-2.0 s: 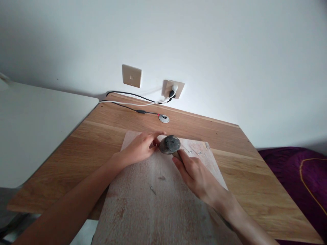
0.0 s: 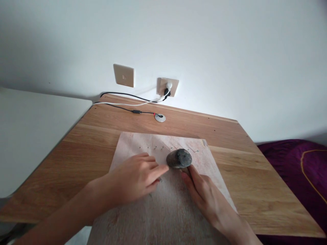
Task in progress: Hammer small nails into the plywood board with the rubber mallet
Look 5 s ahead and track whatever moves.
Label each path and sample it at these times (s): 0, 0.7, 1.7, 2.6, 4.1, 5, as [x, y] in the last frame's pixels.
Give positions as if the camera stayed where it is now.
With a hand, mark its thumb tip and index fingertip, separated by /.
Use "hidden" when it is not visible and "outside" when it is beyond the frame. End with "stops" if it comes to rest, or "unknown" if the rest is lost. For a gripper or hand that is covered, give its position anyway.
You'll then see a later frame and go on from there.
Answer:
rubber mallet: [179, 159] [180, 160] [179, 159] hidden [153, 144] [167, 164]
small nail: [159, 179] [149, 145] [149, 148] [148, 148] hidden [149, 147]
left hand: [159, 177]/[166, 174] [149, 142]/[151, 143] [148, 146]/[149, 148] [146, 146]/[152, 141] [144, 146]/[154, 140] [145, 147]/[151, 138]
right hand: [185, 181]/[180, 173] [187, 181]/[182, 164] [185, 181]/[180, 171] unknown

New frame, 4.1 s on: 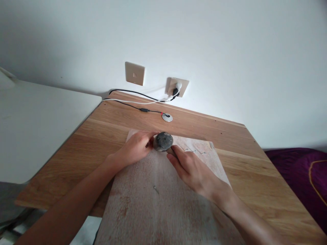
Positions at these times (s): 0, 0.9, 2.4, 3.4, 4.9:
rubber mallet: [163, 142] [175, 163] [176, 163] [175, 163] [157, 138]
small nail: [156, 190] [156, 190] [148, 143] [150, 145] hidden
left hand: [152, 143]/[163, 139] [153, 145]/[161, 136] [147, 142]/[152, 140] [149, 145]/[152, 146] [147, 145]/[153, 137]
right hand: [169, 155]/[171, 162] [182, 177]/[177, 180] [183, 177]/[176, 175] [182, 177]/[177, 177] [161, 153]/[160, 155]

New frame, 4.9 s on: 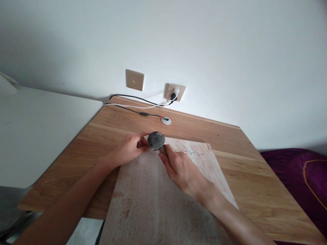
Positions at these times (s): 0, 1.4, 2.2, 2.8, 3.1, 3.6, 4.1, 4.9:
rubber mallet: [156, 141] [155, 144] [171, 171] [171, 169] [172, 168] [173, 164] [193, 169] [192, 174]
left hand: [147, 147]/[153, 140] [146, 146]/[153, 136] [150, 146]/[152, 138] [149, 145]/[152, 137] [149, 146]/[152, 137] [147, 147]/[152, 138] [149, 147]/[152, 139] [143, 135]/[143, 134]
right hand: [160, 155]/[160, 157] [160, 158]/[159, 161] [182, 183]/[181, 187] [183, 181]/[182, 185] [183, 181]/[181, 184] [187, 187]/[178, 185] [191, 181]/[186, 185] [185, 205]/[178, 196]

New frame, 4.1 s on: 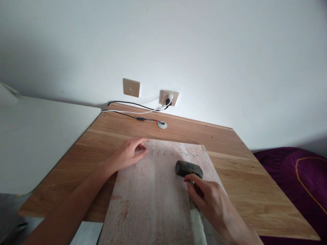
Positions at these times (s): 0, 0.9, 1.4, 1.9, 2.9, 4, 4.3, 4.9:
rubber mallet: [189, 171] [188, 175] [185, 174] [227, 171] [258, 168] stops
plywood board: [166, 191] [166, 191] [166, 191] [210, 187] [250, 182] stops
left hand: [146, 151]/[149, 142] [140, 139]/[140, 138] [132, 135]/[130, 136] [169, 137]/[167, 136] [184, 152]/[182, 143] [181, 140]/[179, 141] [180, 138]/[178, 141] [181, 137]/[179, 141]
right hand: [186, 181]/[182, 186] [180, 205]/[174, 196] unknown

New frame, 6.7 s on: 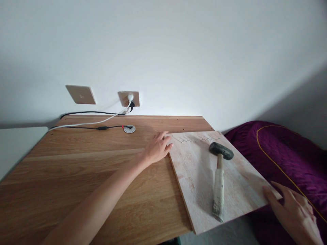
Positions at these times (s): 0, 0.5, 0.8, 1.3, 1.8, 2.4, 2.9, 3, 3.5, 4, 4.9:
rubber mallet: [221, 152] [221, 152] [221, 152] [217, 154] [192, 161] [163, 171] [164, 170] [164, 170] [164, 170] [164, 171] [184, 178]
plywood board: [213, 171] [210, 171] [211, 171] [206, 175] [180, 184] [146, 194] stops
left hand: [174, 145]/[174, 144] [186, 187]/[188, 176] [186, 188]/[187, 176] [180, 194]/[180, 180] [153, 210]/[147, 196] [113, 182]/[105, 192] [121, 158]/[122, 153] [121, 159]/[123, 153] [121, 157]/[123, 154] [121, 157]/[123, 155] [116, 157]/[122, 156]

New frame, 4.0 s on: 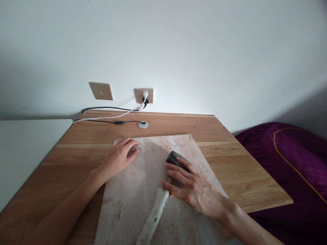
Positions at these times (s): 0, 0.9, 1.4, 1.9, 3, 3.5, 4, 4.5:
rubber mallet: [178, 164] [198, 172] stops
small nail: [140, 149] [135, 149] stops
left hand: [138, 149]/[139, 147] [134, 148]/[139, 147] [132, 150]/[135, 148] [131, 151]/[134, 150] [133, 149]/[133, 151] stops
right hand: [170, 194]/[162, 184] [191, 183]/[185, 171] [181, 141]/[183, 143] [182, 145]/[185, 146] [183, 146]/[184, 147] [183, 145]/[183, 146] [183, 145]/[183, 144] [184, 144]/[183, 143]

